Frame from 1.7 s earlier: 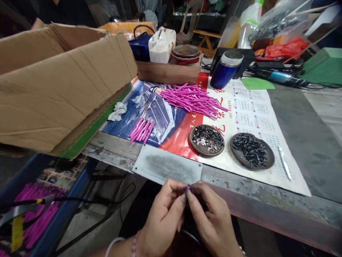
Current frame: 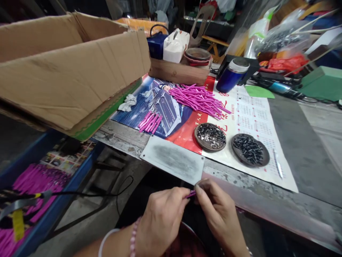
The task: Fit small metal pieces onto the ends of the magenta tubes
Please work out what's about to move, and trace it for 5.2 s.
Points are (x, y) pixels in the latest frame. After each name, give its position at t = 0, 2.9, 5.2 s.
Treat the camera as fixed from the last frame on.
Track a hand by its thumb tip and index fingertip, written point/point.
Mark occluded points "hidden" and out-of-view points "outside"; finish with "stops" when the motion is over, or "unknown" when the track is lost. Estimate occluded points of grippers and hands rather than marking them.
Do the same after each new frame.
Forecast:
magenta tube: (191, 194) (205, 183) (182, 179)
left hand: (185, 198)/(193, 195) (193, 186)/(192, 189) (188, 178)/(182, 186)
right hand: (196, 186)/(197, 198) (215, 180)/(206, 174) (230, 135)/(228, 137)

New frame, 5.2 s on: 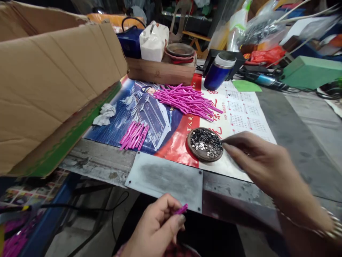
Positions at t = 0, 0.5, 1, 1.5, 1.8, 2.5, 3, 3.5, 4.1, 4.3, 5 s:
magenta tube: (181, 211) (176, 204) (179, 207) (191, 209) (194, 220) (196, 227) (195, 229) (190, 227) (206, 240) (208, 247) (197, 242)
small black metal pin: hidden hidden hidden (207, 217) (210, 232) (211, 248) hidden hidden (219, 240) (219, 250) hidden
left hand: (188, 212)/(181, 219) (180, 205)/(177, 214) (183, 210)/(182, 217) (204, 217)/(203, 219) (217, 230)/(203, 233) (211, 239)/(203, 249) (212, 246)/(203, 255) (212, 241)/(204, 247) (204, 242)/(205, 254) (202, 247)/(204, 255) (188, 241)/(196, 245)
right hand: (230, 148)/(227, 148) (209, 141)/(213, 148) (213, 145)/(213, 149) (213, 219)/(210, 225) (216, 239)/(207, 237) (215, 252)/(212, 252) outside outside/(199, 243) (226, 239)/(225, 251) (221, 239)/(222, 251) (208, 248)/(200, 256)

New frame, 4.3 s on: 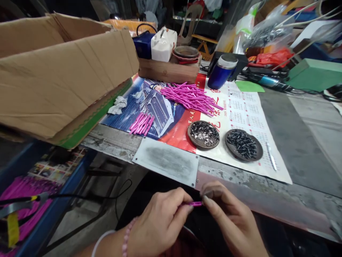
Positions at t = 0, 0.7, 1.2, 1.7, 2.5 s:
magenta tube: (195, 204) (187, 203) (188, 203) (188, 200) hidden
left hand: (190, 206)/(192, 213) (180, 203)/(187, 209) (182, 203)/(187, 208) (181, 199)/(190, 199) (175, 206)/(186, 208)
right hand: (205, 195)/(204, 204) (195, 205)/(188, 209) (195, 200)/(197, 212) (193, 195)/(195, 209) (184, 199)/(189, 214)

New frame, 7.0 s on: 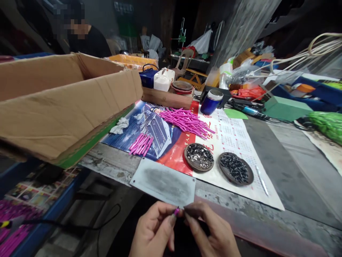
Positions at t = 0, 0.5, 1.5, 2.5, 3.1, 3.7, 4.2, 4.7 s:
magenta tube: (176, 212) (168, 206) (174, 203) (185, 212) (183, 208) (182, 209) (183, 211) (190, 212)
small silver metal piece: (184, 209) (184, 209) (183, 209) hidden hidden hidden hidden (191, 214)
left hand: (175, 211)/(179, 216) (168, 204)/(175, 213) (176, 204)/(178, 206) (179, 221)/(184, 225) (176, 217)/(182, 221) (173, 218)/(181, 217) (178, 221)/(186, 222) (185, 213)/(192, 222)
right hand: (189, 214)/(183, 215) (177, 212)/(175, 217) (184, 212)/(183, 214) (185, 221)/(183, 218) (185, 213)/(183, 211) (184, 210)/(181, 210) (186, 213)/(180, 208) (192, 214)/(189, 221)

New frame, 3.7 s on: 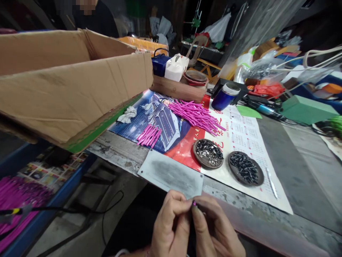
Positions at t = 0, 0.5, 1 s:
magenta tube: (194, 204) (196, 206) (202, 208)
left hand: (184, 212)/(194, 213) (189, 215)/(199, 218) (196, 208)/(203, 217)
right hand: (196, 206)/(193, 205) (199, 209)/(192, 203) (205, 210)/(201, 216)

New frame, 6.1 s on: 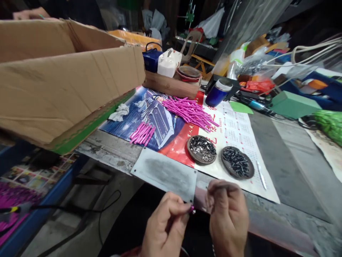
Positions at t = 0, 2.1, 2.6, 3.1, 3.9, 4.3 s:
magenta tube: (192, 208) (194, 207) (189, 205) (191, 201) (192, 204) (189, 202)
small silver metal piece: (194, 211) hidden (191, 208) (192, 203) (193, 203) hidden
left hand: (186, 211)/(191, 218) (183, 214)/(191, 215) (179, 211)/(187, 213) (182, 208)/(191, 211) stops
right hand: (211, 193)/(209, 194) (196, 211)/(183, 219) (187, 208)/(184, 219) (191, 206)/(188, 209) (193, 207)/(189, 205) (191, 206)/(187, 203)

